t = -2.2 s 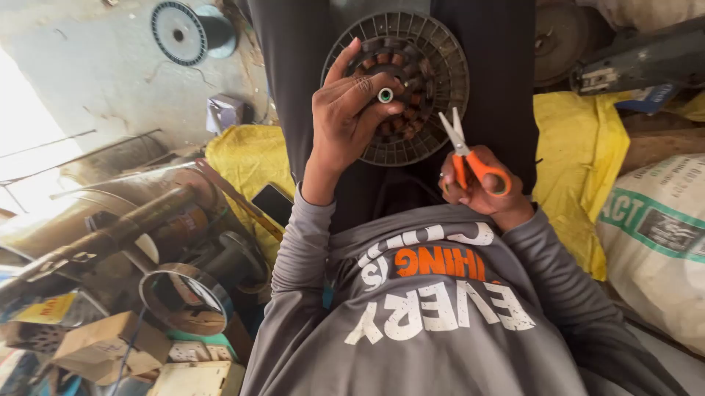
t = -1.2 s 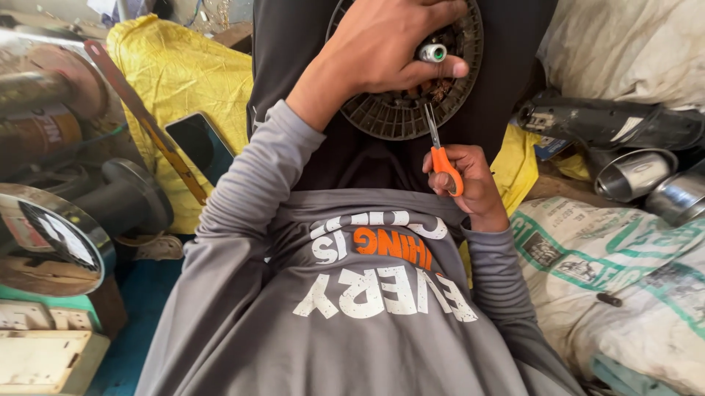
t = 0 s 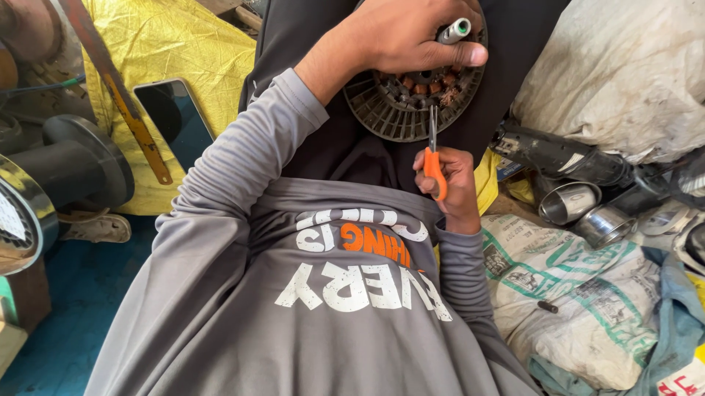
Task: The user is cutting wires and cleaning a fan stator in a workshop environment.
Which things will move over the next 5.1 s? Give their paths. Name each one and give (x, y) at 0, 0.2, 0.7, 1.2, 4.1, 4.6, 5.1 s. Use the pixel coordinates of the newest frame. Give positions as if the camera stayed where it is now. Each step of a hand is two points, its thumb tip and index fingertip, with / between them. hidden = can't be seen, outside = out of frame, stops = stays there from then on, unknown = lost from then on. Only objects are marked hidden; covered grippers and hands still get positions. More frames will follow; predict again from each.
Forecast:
orange-handled scissors: (432, 154) (432, 152) (426, 150) (433, 141) (433, 143) (432, 139) (438, 129)
fan stator with copper coils and shaft: (423, 59) (425, 58) (426, 59) (423, 60) hidden hidden (433, 47)
left hand: (480, 59)/(470, 29) (483, 48)/(470, 34) (480, 38)/(463, 30) (480, 40)/(462, 25) unknown
right hand: (427, 183)/(417, 167) (420, 179)/(418, 163) (403, 172)/(413, 153) (433, 174)/(416, 152) (433, 170)/(414, 155) (428, 167)/(414, 152) (443, 159)/(422, 142)

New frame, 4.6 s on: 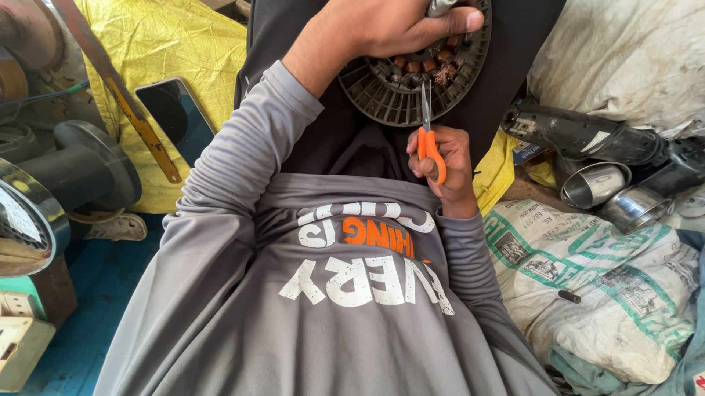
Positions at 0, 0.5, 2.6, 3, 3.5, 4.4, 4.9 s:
right hand: (425, 163)/(411, 148) (440, 153)/(419, 137) (432, 166)/(414, 147) (397, 162)/(410, 149) (402, 161)/(412, 150) (410, 166)/(417, 152) (427, 155)/(424, 154)

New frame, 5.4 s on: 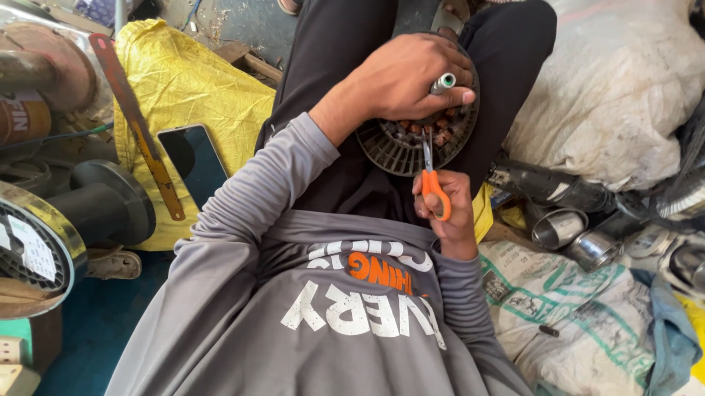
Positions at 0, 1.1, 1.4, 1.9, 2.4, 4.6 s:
orange-handled scissors: (430, 176) (427, 169) (425, 172) (414, 177) (419, 181) (427, 105)
fan stator with copper coils and shaft: (423, 106) (432, 99) (431, 102) (428, 107) (431, 112) (423, 79)
left hand: (472, 96)/(464, 84) (480, 108)/(469, 82) (476, 112)/(469, 82) (466, 121)/(467, 87) (466, 125)/(468, 94) (465, 73)/(470, 54)
right hand: (429, 196)/(417, 190) (421, 192)/(418, 187) (431, 192)/(415, 196) (399, 198)/(407, 196) (416, 204)/(408, 206) (414, 132)/(416, 130)

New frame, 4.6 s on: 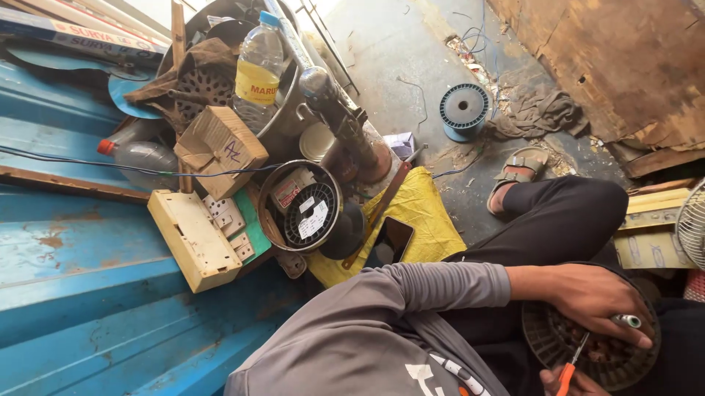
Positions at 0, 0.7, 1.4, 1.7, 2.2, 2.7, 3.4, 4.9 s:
orange-handled scissors: (569, 369) (585, 377) (545, 372) (540, 372) (546, 376) (545, 378) (541, 383) (537, 374)
left hand: (641, 346)/(650, 341) (652, 348)/(665, 339) (632, 343)/(646, 328) (634, 352)/(642, 337) (634, 355)/(643, 341) (632, 355)/(640, 342) stops
right hand: (541, 380)/(544, 382) (575, 382)/(564, 380) (540, 389)/(517, 377) (532, 386)/(512, 375) (540, 388)/(519, 380) outside/(516, 382) outside/(517, 389) (542, 394)/(510, 375)

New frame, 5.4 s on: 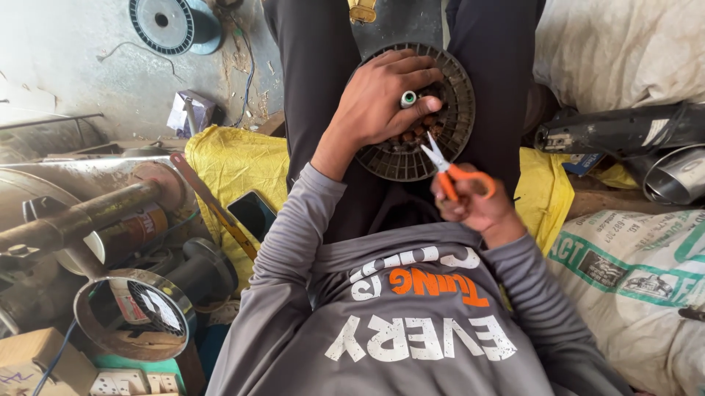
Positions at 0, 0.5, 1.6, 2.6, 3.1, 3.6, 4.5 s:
orange-handled scissors: (447, 172) (428, 173) (424, 171) (432, 163) (444, 158) (433, 149) (421, 163)
fan stator with copper coils and shaft: (405, 108) (398, 102) (392, 104) (381, 98) (382, 99) (384, 101) (394, 104)
left hand: (441, 103)/(436, 72) (422, 79)/(425, 57) (422, 83)/(421, 62) (383, 57)/(412, 55) (399, 64)/(410, 59) (408, 73)/(411, 65) (434, 103)/(424, 74)
right hand: (456, 191)/(439, 197) (411, 198)/(422, 190) (407, 197)/(424, 186) (423, 193)/(437, 181) (429, 190)/(450, 175) (427, 178)/(434, 172) (412, 188)/(421, 186)

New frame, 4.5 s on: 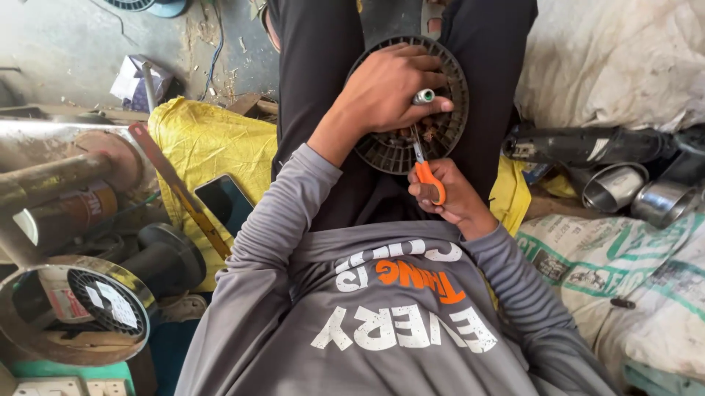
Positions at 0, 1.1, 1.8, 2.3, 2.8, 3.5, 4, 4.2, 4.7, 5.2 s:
orange-handled scissors: (422, 165) (423, 178) (427, 180) (424, 188) (425, 181) (430, 176) (450, 173) (446, 197) (432, 190) (431, 186)
fan stator with copper coils and shaft: (410, 103) (413, 113) (415, 115) (415, 117) (413, 117) (416, 114) (420, 114) (418, 113) (425, 119) (424, 118)
left hand: (452, 108)/(440, 79) (449, 111)/(444, 88) (446, 112)/(443, 91) (446, 114)/(445, 95) (445, 112)/(442, 91) (448, 109)/(447, 88) (456, 120)/(462, 53) (454, 122)/(463, 56) (454, 126)/(462, 67) (455, 124)/(461, 67)
right hand: (411, 188)/(418, 187) (411, 205)/(427, 206) (430, 199)/(426, 207) (406, 212)/(423, 208) (423, 203)/(421, 208) (428, 195)/(428, 202) (446, 197)/(449, 208) (449, 217)/(440, 224) (429, 207)/(429, 217) (430, 202)/(425, 213)

